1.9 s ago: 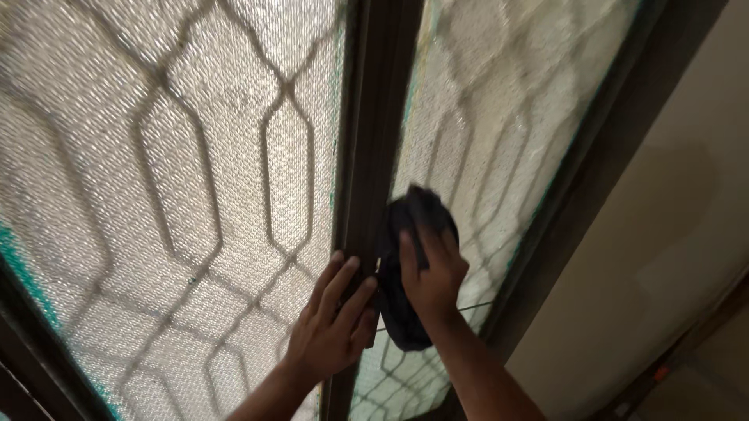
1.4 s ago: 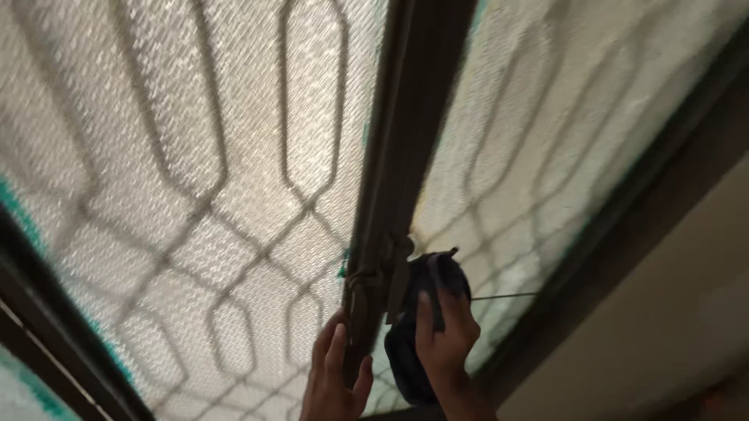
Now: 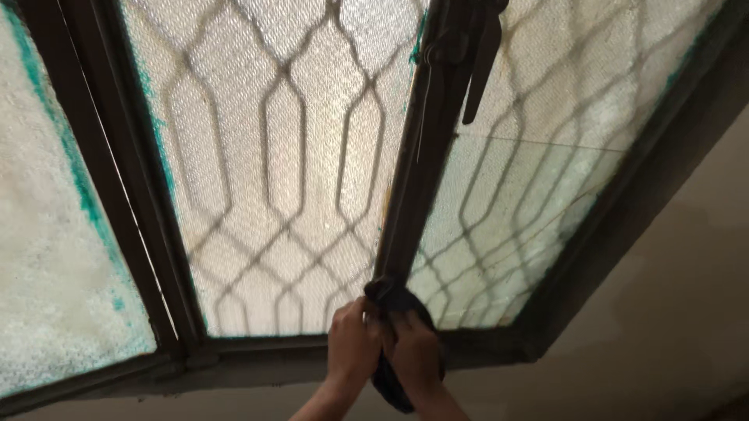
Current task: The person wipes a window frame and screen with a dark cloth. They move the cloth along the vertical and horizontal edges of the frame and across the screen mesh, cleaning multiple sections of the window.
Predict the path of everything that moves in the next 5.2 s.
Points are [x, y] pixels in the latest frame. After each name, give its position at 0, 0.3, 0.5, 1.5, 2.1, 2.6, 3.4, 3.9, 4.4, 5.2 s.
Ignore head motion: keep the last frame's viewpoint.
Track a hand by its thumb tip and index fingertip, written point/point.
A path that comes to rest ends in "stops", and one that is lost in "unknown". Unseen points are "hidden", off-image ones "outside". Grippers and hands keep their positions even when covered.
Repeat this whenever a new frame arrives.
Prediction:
dark cloth: [400, 333] [389, 372] [424, 376] [503, 346] [535, 302] [389, 233] [72, 59] [184, 305] [185, 281] [179, 317]
left hand: [373, 316]/[372, 305] [365, 350]/[368, 339] [382, 360]/[385, 350] [455, 354]/[462, 327] [480, 324]/[487, 304] [313, 280]/[312, 246] [84, 215]/[69, 191] [149, 326]/[146, 314] [123, 315]/[121, 299] [136, 309]/[141, 293]
right hand: [383, 322]/[391, 311] [370, 362]/[374, 358] [402, 356]/[404, 356] [533, 317]/[534, 324] [540, 279]/[562, 270] [386, 223]/[403, 211] [52, 106]/[64, 58] [173, 316]/[169, 287] [173, 298]/[185, 283] [159, 325]/[156, 299]

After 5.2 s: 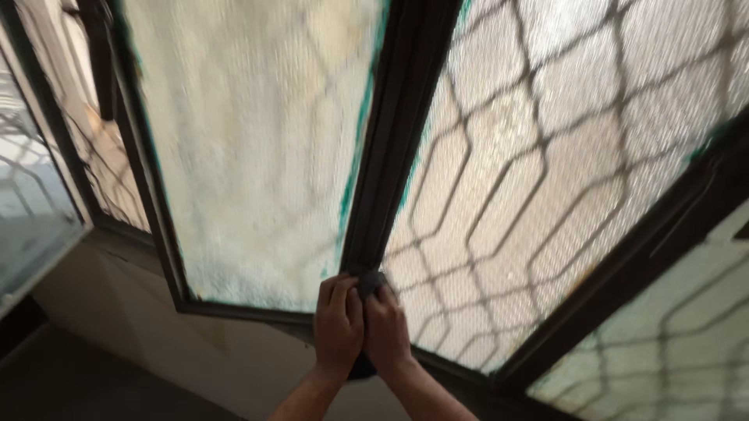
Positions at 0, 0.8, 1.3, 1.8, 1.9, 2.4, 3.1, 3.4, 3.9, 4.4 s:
dark cloth: [370, 306] outside outside hidden hidden hidden hidden outside outside [188, 59]
frosted glass window sash: [258, 152] [258, 152] [258, 152] [258, 152] [258, 152] [258, 152] [258, 152] [258, 152] [258, 152] outside
left hand: [351, 291]/[355, 279] outside outside unknown
right hand: [356, 307]/[359, 286] outside outside unknown

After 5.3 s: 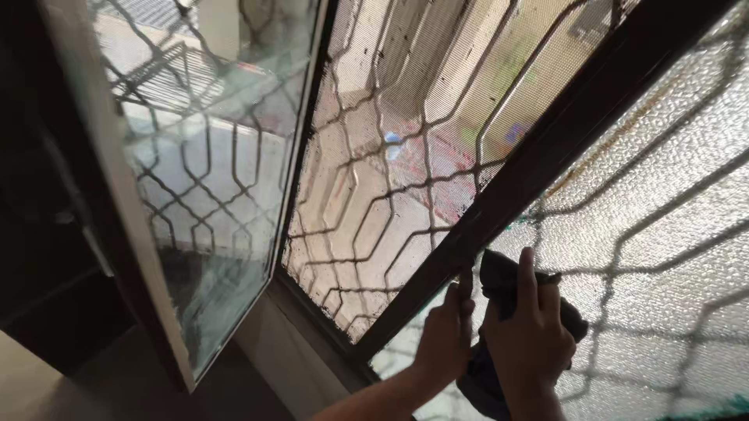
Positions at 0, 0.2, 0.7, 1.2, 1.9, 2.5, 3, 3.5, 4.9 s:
dark cloth: [509, 322] [508, 315] [513, 309] [486, 300] [452, 326] [487, 353] [482, 354] [397, 361] [414, 326]
frosted glass window sash: [632, 257] [632, 256] [651, 246] [678, 220] [654, 247] [663, 221] stops
clear glass window sash: [199, 164] [199, 164] [199, 164] [199, 164] [199, 164] [199, 164] [199, 164] [199, 164] [407, 132]
left hand: [469, 305]/[467, 297] [445, 289]/[443, 276] [444, 296]/[444, 280] [442, 280]/[444, 278] [428, 275]/[424, 280] [451, 317]/[454, 312] [414, 325]/[417, 313] [205, 316]/[172, 298] [412, 275]/[407, 272]
right hand: [500, 296]/[530, 252] [498, 294]/[528, 254] [498, 303]/[521, 263] [451, 279]/[463, 274] [452, 279]/[457, 285] [513, 304]/[513, 309] [500, 301]/[507, 301] [399, 295]/[412, 289] [422, 281]/[435, 264]

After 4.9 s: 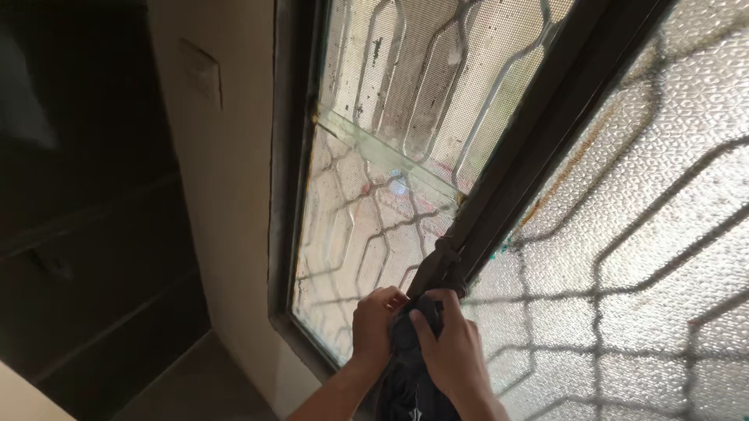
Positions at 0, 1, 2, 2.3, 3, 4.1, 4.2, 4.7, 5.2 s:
dark cloth: [412, 357] [403, 343] [472, 412] [521, 396] [561, 379] [505, 319] stops
frosted glass window sash: [620, 240] [620, 240] [620, 240] [620, 240] [721, 195] [683, 203] [685, 201] [673, 193] [667, 207]
clear glass window sash: [398, 170] [394, 162] [259, 207] [250, 196] stops
left hand: [410, 306]/[405, 303] [397, 271]/[394, 283] [275, 383]/[225, 378] outside/[485, 411] [460, 318]/[437, 297] [459, 305]/[437, 280] [461, 305]/[435, 281] [457, 304]/[435, 278] [453, 300]/[437, 275]
right hand: [416, 312]/[428, 294] [426, 304]/[435, 291] [525, 329]/[522, 315] [585, 332]/[594, 324] [582, 341]/[651, 318] [509, 326]/[544, 295] [512, 326]/[546, 294] [521, 321]/[552, 292] [528, 320]/[558, 294]

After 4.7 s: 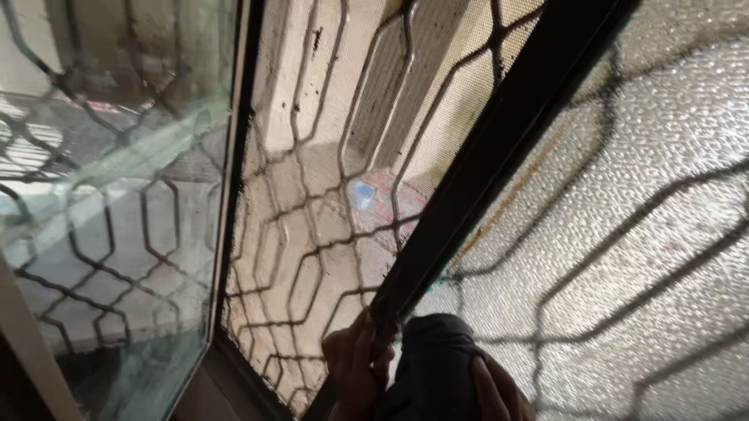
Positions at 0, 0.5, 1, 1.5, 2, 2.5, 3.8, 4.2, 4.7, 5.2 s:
dark cloth: [433, 368] [437, 372] [436, 383] [508, 276] outside outside outside outside outside outside
frosted glass window sash: [620, 240] [614, 255] [642, 263] hidden hidden hidden hidden hidden hidden hidden
left hand: [386, 348]/[366, 314] [383, 342]/[370, 310] [377, 342]/[360, 306] [468, 186]/[473, 148] outside outside outside outside outside outside
right hand: [452, 377]/[488, 344] [461, 375]/[494, 346] [444, 372]/[484, 350] [533, 143]/[567, 63] unknown

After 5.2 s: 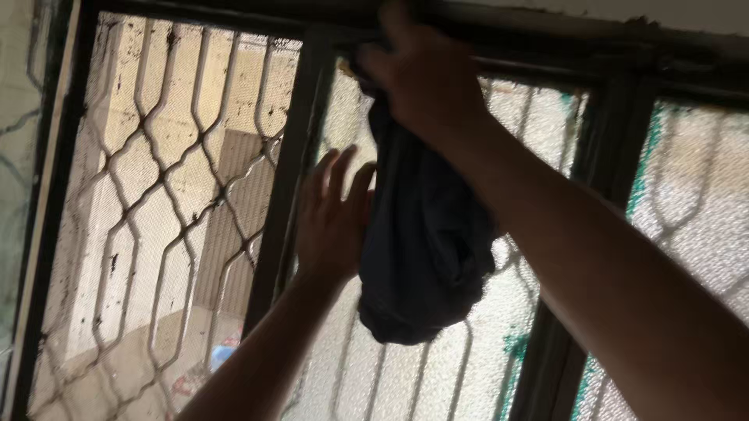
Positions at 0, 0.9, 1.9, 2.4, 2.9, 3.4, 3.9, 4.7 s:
dark cloth: [421, 216] outside [410, 361] [365, 354] outside outside outside outside
left hand: [376, 189]/[369, 161] outside/[545, 367] [352, 391]/[345, 356] [321, 373]/[301, 332] outside outside outside outside
right hand: [390, 61]/[371, 46] [602, 315]/[631, 303] [368, 340]/[394, 281] [324, 312]/[330, 264] outside outside/[247, 399] outside outside

